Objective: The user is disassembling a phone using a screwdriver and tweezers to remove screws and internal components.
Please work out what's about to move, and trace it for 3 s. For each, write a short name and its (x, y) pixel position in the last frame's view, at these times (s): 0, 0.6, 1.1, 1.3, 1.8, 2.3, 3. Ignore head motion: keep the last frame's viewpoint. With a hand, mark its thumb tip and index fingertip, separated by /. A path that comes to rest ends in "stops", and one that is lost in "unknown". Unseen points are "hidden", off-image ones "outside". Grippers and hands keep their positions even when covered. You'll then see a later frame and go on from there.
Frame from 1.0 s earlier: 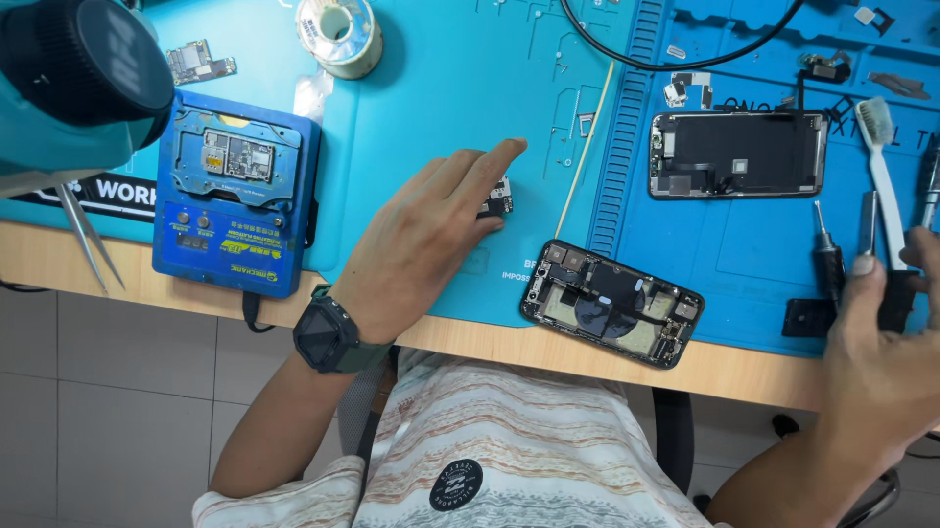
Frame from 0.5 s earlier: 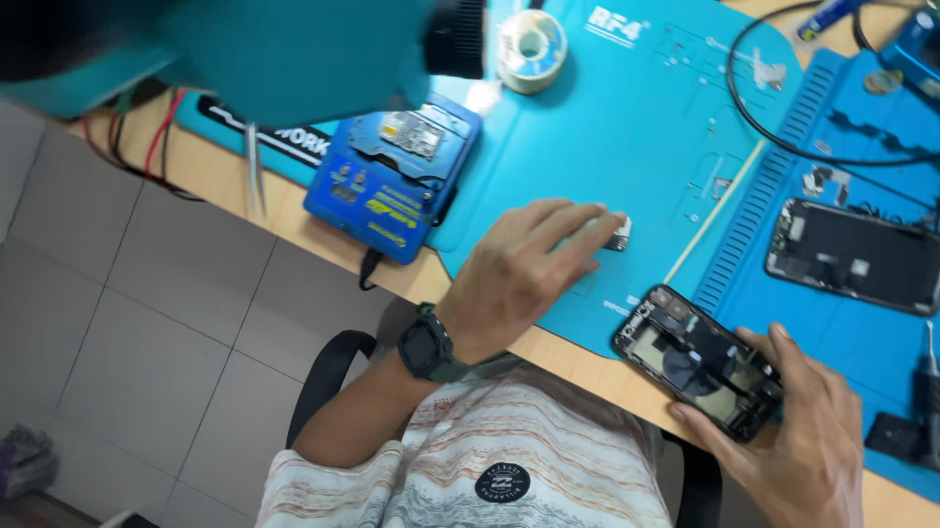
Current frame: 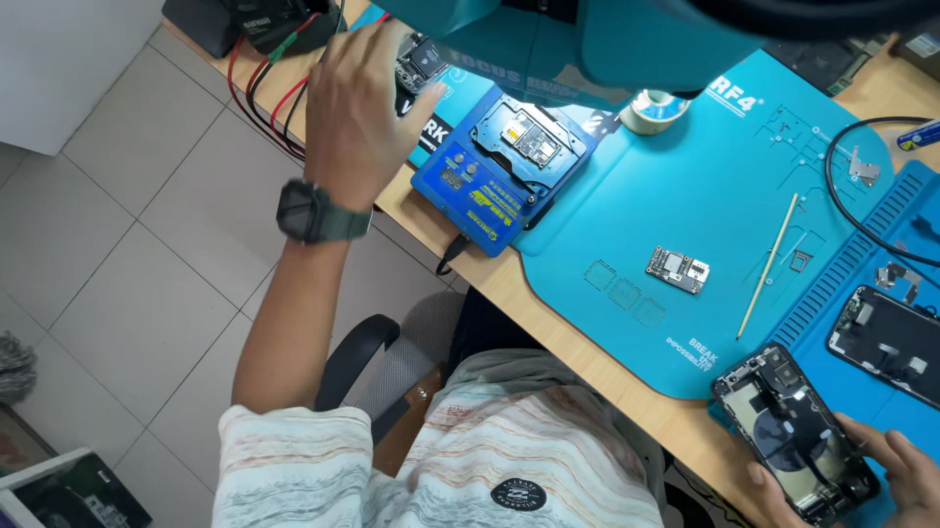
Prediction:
open phone housing without battery: (795, 434) (825, 440) (854, 477) (862, 465) (935, 508) outside (819, 86)
open phone with black battery: hidden hidden hidden hidden hidden (331, 220) (696, 382)
left hand: (442, 95)/(409, 50) (341, 114)/(348, 78) (443, 97)/(424, 61) (455, 86)/(438, 45) (446, 88)/(429, 66) (294, 263)/(301, 231) (644, 423)/(687, 348)
right hand: (752, 479)/(885, 420) (833, 483)/(865, 426) (794, 509)/(919, 481) (798, 509)/outside outside outside (776, 151)/(874, 55)

